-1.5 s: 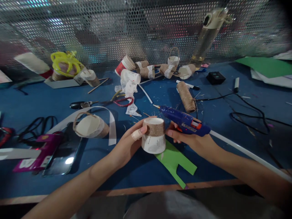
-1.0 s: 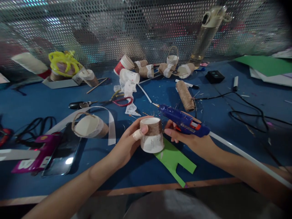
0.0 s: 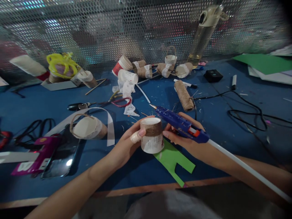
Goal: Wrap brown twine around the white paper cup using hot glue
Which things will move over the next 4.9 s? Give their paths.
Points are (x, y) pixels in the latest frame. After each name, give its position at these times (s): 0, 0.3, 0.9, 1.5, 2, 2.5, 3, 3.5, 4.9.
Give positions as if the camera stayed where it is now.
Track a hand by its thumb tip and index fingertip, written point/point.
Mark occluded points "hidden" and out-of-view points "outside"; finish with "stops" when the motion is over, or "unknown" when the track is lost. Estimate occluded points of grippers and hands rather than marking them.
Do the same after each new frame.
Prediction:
white paper cup partly wrapped in twine: (152, 135) (146, 132) (142, 130) (136, 128) stops
blue hot glue gun: (182, 124) (183, 126) (188, 133) (190, 141) (190, 144) (189, 142) (188, 140) (188, 143) (187, 143)
left hand: (145, 128)/(154, 120) (141, 123)/(150, 121) (131, 119)/(146, 117) (125, 117)/(140, 113) (126, 121)/(138, 114) (127, 118)/(136, 112) (128, 120)/(139, 112) (126, 118)/(136, 115) (128, 118)/(138, 112)
right hand: (164, 138)/(171, 131) (163, 139)/(168, 129) (164, 146)/(174, 139) (175, 143)/(184, 145) (176, 141)/(187, 144) (176, 142)/(188, 142) (177, 138)/(189, 140) (176, 143)/(189, 142) (175, 144)/(189, 144)

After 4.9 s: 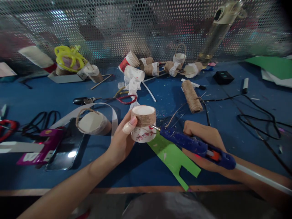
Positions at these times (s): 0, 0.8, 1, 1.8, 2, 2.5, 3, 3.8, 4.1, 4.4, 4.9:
blue hot glue gun: (195, 145) (195, 146) (195, 145) (195, 144) (195, 144) (195, 145) (193, 141) (193, 131) (207, 129) (212, 130) (208, 120)
left hand: (135, 116)/(144, 110) (134, 113)/(145, 111) (133, 112)/(144, 111) (134, 112)/(142, 111) (134, 112)/(143, 111) (133, 113)/(143, 112) (134, 112)/(142, 110) (138, 115)/(146, 112) (140, 115)/(146, 113) (141, 116)/(146, 113) (143, 117)/(147, 114)
right hand: (181, 146)/(197, 147) (181, 144)/(197, 146) (181, 142)/(199, 146) (180, 144)/(196, 146) (180, 142)/(196, 145) (180, 144)/(196, 146) (182, 141)/(197, 143) (170, 138)/(175, 132) (178, 132)/(187, 129) (180, 134)/(187, 132) (180, 127)/(185, 128)

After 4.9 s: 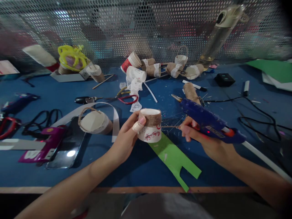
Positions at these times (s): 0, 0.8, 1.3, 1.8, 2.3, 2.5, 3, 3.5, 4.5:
white paper cup partly wrapped in twine: (150, 125) (154, 130) (155, 130) (156, 131) (157, 131) (157, 131) (159, 133) (160, 133) (163, 136)
blue hot glue gun: (210, 121) (200, 117) (199, 118) (197, 119) (202, 116) (205, 115) (199, 116) (198, 117) (198, 119)
left hand: (144, 117)/(149, 114) (146, 118)/(156, 117) (146, 118)/(155, 117) (147, 119)/(156, 118) (148, 119)/(155, 117) (149, 120)/(155, 118) (149, 124)/(156, 120) (150, 125)/(156, 119) (151, 127)/(159, 120)
right hand: (181, 128)/(187, 129) (178, 125)/(181, 131) (177, 125)/(186, 138) (176, 125)/(185, 138) (179, 122)/(188, 135) (180, 121)/(189, 134) (178, 123)/(188, 135) (177, 124)/(183, 127) (176, 126)/(180, 131)

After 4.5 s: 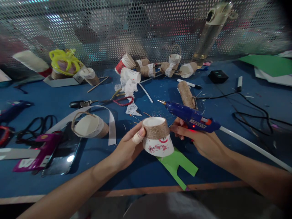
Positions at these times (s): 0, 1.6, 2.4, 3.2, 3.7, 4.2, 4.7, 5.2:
white paper cup partly wrapped in twine: (157, 137) (149, 134) (141, 126) stops
blue hot glue gun: (192, 117) (187, 124) (223, 114) (193, 140) (191, 149) (191, 148) stops
spool of brown twine: (187, 96) (187, 96) (191, 99) (197, 106) stops
left hand: (145, 129)/(154, 121) (140, 119)/(152, 121) (127, 112)/(144, 113) (122, 111)/(142, 112) (126, 117)/(143, 111) (127, 118)/(140, 111) (125, 117)/(140, 112) (128, 118)/(140, 111)
right hand: (171, 126)/(176, 130) (167, 132)/(172, 126) (184, 122)/(190, 125) (175, 143)/(185, 144) (179, 144)/(189, 146) (180, 142)/(192, 144) stops

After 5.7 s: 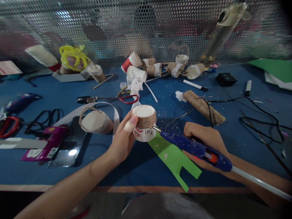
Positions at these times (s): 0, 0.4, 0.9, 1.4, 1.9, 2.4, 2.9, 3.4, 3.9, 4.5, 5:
white paper cup partly wrapped in twine: (144, 123) (144, 124) (144, 124) (144, 125) (144, 125) (145, 125) (144, 124) (145, 124) (149, 126) (150, 125) (151, 127)
blue hot glue gun: (194, 148) (193, 146) (194, 144) (194, 145) (194, 145) (194, 147) (193, 144) (192, 143) (192, 133) (196, 132) (200, 127)
left hand: (134, 114)/(146, 110) (134, 114)/(148, 112) (133, 111)/(146, 111) (132, 109)/(149, 112) (133, 108)/(148, 112) (135, 107)/(148, 112) (136, 111)/(148, 112) (137, 111)/(147, 111) (147, 115)/(149, 114) (149, 117)/(147, 113) (150, 118)/(150, 115)
right hand: (184, 145)/(195, 146) (184, 145)/(196, 146) (187, 142)/(199, 143) (188, 144)/(198, 144) (185, 145)/(198, 145) (185, 148)/(197, 146) (182, 143)/(197, 145) (185, 144)/(196, 144) (170, 145)/(177, 130) (175, 138)/(177, 131) (175, 134)/(182, 131)

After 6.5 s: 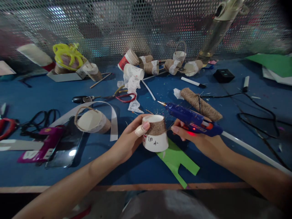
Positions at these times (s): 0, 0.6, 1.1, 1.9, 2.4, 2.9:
white paper cup partly wrapped in twine: (155, 133) (156, 134) (158, 134) (153, 129) (142, 124) (142, 122)
blue hot glue gun: (193, 119) (192, 120) (192, 120) (192, 121) (194, 118) (209, 124)
left hand: (150, 123)/(155, 119) (150, 123)/(155, 120) (152, 124)/(157, 120) (149, 120)/(155, 117) (129, 107)/(146, 109) (132, 107)/(145, 109)
right hand: (170, 128)/(176, 130) (171, 129)/(180, 124) unknown

